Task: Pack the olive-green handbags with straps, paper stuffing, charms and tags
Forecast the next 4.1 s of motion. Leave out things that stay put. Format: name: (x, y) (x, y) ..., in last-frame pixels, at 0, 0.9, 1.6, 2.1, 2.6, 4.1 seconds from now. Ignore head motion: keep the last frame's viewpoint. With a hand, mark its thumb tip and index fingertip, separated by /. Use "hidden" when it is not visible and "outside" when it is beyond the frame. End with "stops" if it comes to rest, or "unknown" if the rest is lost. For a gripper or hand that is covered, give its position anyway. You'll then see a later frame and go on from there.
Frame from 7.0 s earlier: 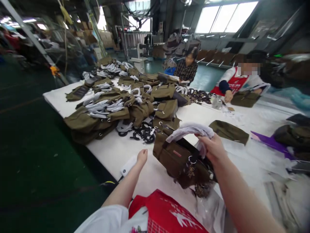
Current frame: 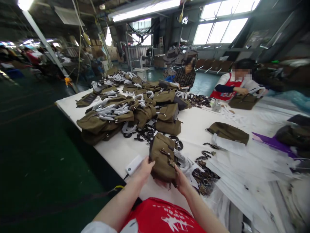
olive-green handbag with white-wrapped handles: hidden (183, 209) outside outside outside outside
left hand: (155, 161)/(155, 157) (167, 188)/(167, 182) (177, 217)/(174, 215) (169, 221)/(168, 216) (166, 221)/(165, 217) (168, 221)/(169, 216)
right hand: (175, 165)/(167, 173) (204, 214)/(196, 205) outside outside outside outside

